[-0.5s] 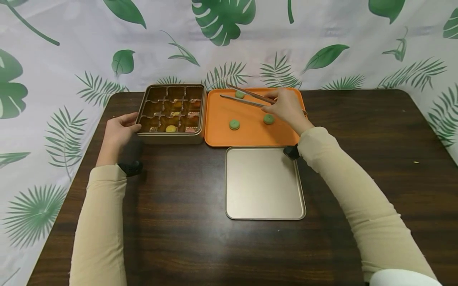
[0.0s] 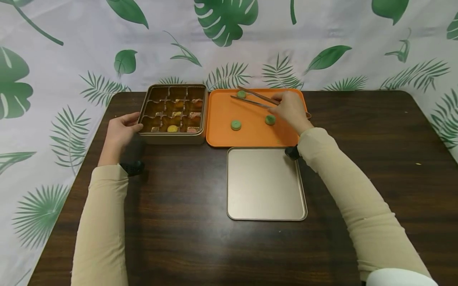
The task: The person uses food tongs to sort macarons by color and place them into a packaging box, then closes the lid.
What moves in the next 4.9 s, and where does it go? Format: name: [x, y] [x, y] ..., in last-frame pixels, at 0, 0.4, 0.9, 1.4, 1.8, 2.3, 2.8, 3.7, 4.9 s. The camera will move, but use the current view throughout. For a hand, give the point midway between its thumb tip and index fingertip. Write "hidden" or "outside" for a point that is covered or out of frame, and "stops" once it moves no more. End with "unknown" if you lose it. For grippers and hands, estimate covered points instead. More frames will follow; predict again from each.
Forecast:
metal food tongs: [262, 100] [265, 101] [266, 102] [265, 97] [247, 90] [214, 91] [196, 98] [191, 96] [277, 108]
green macaron: [241, 95] [241, 95] [241, 95] [240, 88] [221, 80] [184, 81] [167, 92] hidden hidden
right hand: [271, 105] [275, 106] [276, 107] [275, 102] [259, 95] [226, 95] [207, 102] [204, 101] [293, 115]

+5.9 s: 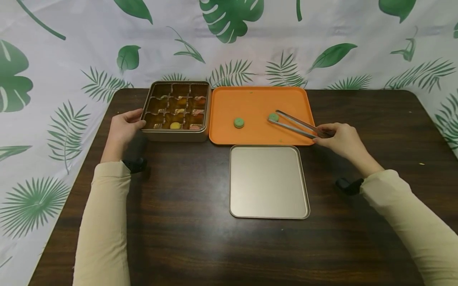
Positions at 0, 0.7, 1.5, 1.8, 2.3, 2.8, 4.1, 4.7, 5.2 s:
metal food tongs: [301, 128] [302, 130] [302, 130] [302, 125] [297, 103] [260, 90] [191, 107] [191, 103] [216, 91]
green macaron: [273, 118] [273, 118] [273, 118] [272, 113] [264, 90] [226, 78] [161, 101] hidden hidden
right hand: [317, 134] [317, 135] [316, 135] [317, 131] [311, 112] [275, 97] [203, 111] [206, 108] [233, 98]

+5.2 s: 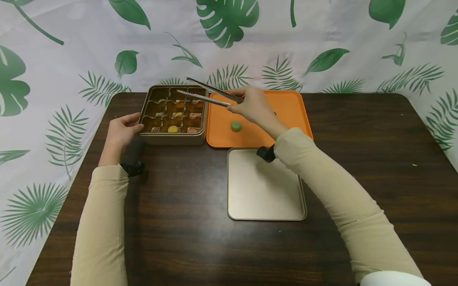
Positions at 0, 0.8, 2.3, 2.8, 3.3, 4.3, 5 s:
metal food tongs: [213, 95] [255, 117] [268, 132] [264, 120] [233, 108] [186, 121] [184, 123]
green macaron: [235, 126] [235, 126] [238, 126] [234, 112] [201, 101] [155, 118] [156, 130]
right hand: [230, 101] [271, 122] [281, 135] [278, 124] [249, 113] [200, 124] [200, 126]

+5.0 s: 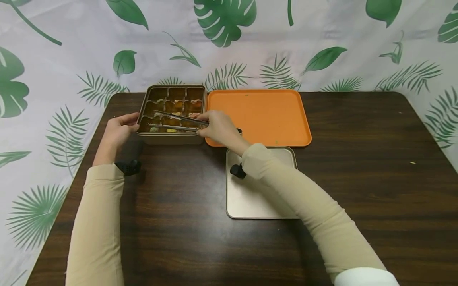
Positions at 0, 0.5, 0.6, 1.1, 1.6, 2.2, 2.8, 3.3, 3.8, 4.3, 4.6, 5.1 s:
metal food tongs: [182, 123] [221, 100] [235, 96] [299, 95] [329, 107] [347, 119] [347, 121] [352, 133] stops
square gold tin lid: [264, 184] [264, 184] [264, 184] [264, 184] [264, 184] [264, 184] [264, 184] [264, 184] [264, 184] [264, 183] [264, 185] [260, 169]
right hand: [198, 126] [239, 108] [251, 104] [310, 104] [341, 117] [359, 126] [358, 126] [315, 134] [296, 171] [299, 180] [300, 184] [303, 168]

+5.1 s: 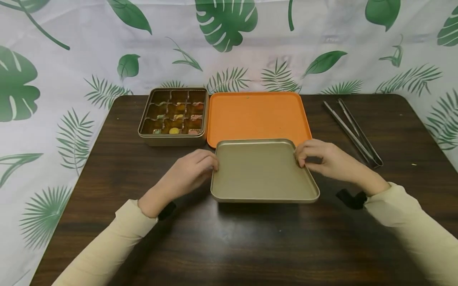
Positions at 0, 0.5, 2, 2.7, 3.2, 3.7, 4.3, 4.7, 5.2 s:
square gold tin lid: [261, 170] [234, 119] [174, 104] [174, 110] stops
left hand: [216, 169] [192, 131] [150, 99] [150, 105] [153, 106] [155, 106] stops
right hand: [305, 168] [280, 122] [198, 111] [194, 117] stops

